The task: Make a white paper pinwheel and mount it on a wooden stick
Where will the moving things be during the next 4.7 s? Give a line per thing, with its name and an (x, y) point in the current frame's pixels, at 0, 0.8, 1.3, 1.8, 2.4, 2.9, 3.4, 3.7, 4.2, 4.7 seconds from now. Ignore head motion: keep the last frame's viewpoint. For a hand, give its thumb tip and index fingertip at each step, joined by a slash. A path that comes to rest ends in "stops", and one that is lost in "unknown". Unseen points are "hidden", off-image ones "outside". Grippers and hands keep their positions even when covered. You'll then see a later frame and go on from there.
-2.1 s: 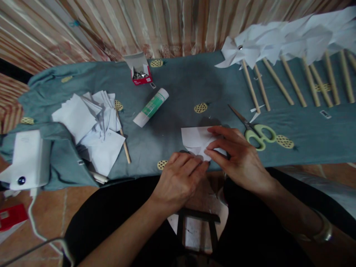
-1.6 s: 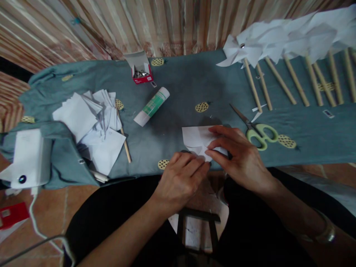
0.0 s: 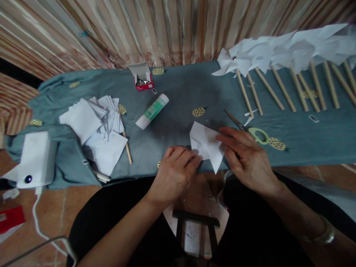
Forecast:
left hand: (198, 164)/(202, 159) (206, 167)/(207, 162) (205, 171)/(206, 168) (205, 172)/(206, 168) (206, 173)/(208, 168) (206, 173)/(208, 168) (206, 173)/(211, 167) stops
right hand: (227, 148)/(213, 140) (226, 163)/(216, 153) (225, 169)/(220, 167) (220, 161)/(217, 161) (215, 156)/(213, 158) (214, 154)/(212, 158) stops

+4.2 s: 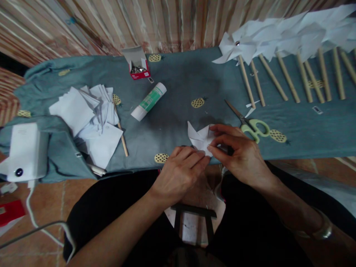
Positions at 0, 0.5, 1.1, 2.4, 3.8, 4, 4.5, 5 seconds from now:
left hand: (204, 166)/(209, 159) (205, 166)/(209, 159) (205, 166)/(209, 160) (201, 156)/(205, 146) (202, 166)/(204, 161) (201, 165)/(206, 158) (202, 167)/(204, 160) (203, 166)/(204, 160)
right hand: (213, 145)/(211, 150) (212, 146)/(210, 148) (214, 150)/(205, 148) (227, 148)/(218, 144) (213, 151)/(209, 151) (210, 148)/(207, 149) (207, 147)/(204, 146) (207, 147)/(205, 146)

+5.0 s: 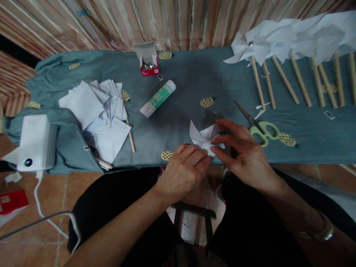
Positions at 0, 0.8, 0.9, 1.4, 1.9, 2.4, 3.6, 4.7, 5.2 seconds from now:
white paper pinwheel: (207, 142) (207, 141) (207, 141) (207, 139) (208, 142) (206, 141) (209, 143) (206, 148) (212, 162)
left hand: (210, 165)/(212, 160) (211, 165)/(212, 160) (211, 165)/(212, 159) (209, 162)/(210, 156) (211, 164)/(211, 157) (211, 164)/(209, 157) (203, 157)/(203, 151) (180, 122)/(206, 143) (206, 149)/(207, 152)
right hand: (215, 147)/(213, 145) (215, 149)/(208, 147) (215, 151)/(207, 148) (215, 156)/(201, 147) (220, 152)/(208, 146) (216, 153)/(203, 147) (219, 155)/(212, 150) (221, 158)/(218, 155) (236, 182)/(226, 185)

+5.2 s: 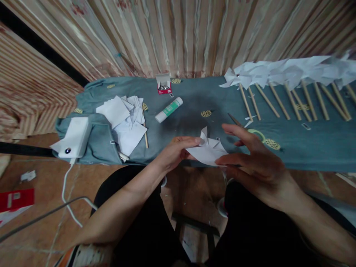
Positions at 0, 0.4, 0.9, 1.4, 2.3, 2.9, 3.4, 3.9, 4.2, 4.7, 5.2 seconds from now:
white paper pinwheel: (207, 150) (213, 163) (209, 149) (208, 144) (209, 144) (210, 144) (209, 143) (209, 143) (206, 139) (196, 135) (188, 130)
left hand: (202, 139)/(205, 145) (207, 146)/(209, 154) (213, 150)/(210, 150) (214, 147)/(210, 145) (213, 147)/(210, 146) (213, 148)/(210, 148) (212, 146)/(209, 145) (211, 145)/(206, 144) (210, 142)/(205, 140) (197, 137)/(196, 137) (190, 133)/(188, 133)
right hand: (225, 164)/(217, 165) (235, 179)/(224, 179) (222, 165)/(218, 165) (217, 153)/(216, 153) (217, 150)/(217, 153) (217, 149)/(216, 152) (216, 150)/(218, 154) (233, 135)/(229, 129) (204, 149)/(205, 142) (191, 140)/(199, 141) (185, 135)/(189, 135)

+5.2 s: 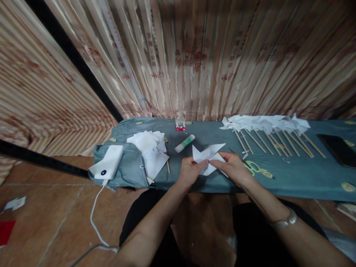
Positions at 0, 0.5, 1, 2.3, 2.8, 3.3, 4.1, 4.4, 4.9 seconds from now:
white paper pinwheel: (209, 159) (205, 157) (194, 149) (174, 139) (176, 140) (176, 139) (175, 139) (172, 139) (176, 140)
left hand: (212, 161)/(208, 161) (209, 158)/(204, 158) (194, 150)/(192, 150) (173, 140)/(175, 140) (175, 141)/(177, 141) (175, 140)/(177, 142) (174, 140)/(176, 142) (171, 139)/(173, 140) (176, 140)/(176, 141)
right hand: (209, 162)/(209, 162) (207, 160)/(207, 159) (219, 142)/(217, 143) (175, 127)/(176, 124) (179, 128)/(180, 127) (176, 128)/(176, 124) (175, 127)/(176, 123) (179, 124)/(179, 126) (201, 150)/(202, 154)

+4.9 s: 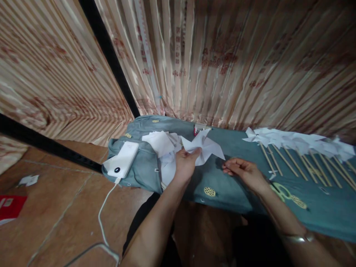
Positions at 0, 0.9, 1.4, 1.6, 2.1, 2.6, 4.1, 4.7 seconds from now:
white paper pinwheel: (202, 148) (228, 161) (228, 160) (236, 166) (242, 170) stops
left hand: (203, 149)/(201, 149) (230, 163)/(226, 160) (230, 161)/(226, 159) (238, 167)/(235, 165) (250, 174)/(242, 173) (252, 175)/(243, 173) (250, 176)/(242, 174) (254, 177)/(244, 173)
right hand: (225, 163)/(225, 166) (240, 178)/(235, 179) (259, 172)/(257, 172) (257, 178)/(255, 178) (249, 178)/(247, 178) (249, 178)/(249, 178) (249, 178)/(247, 178) (245, 177)/(243, 176)

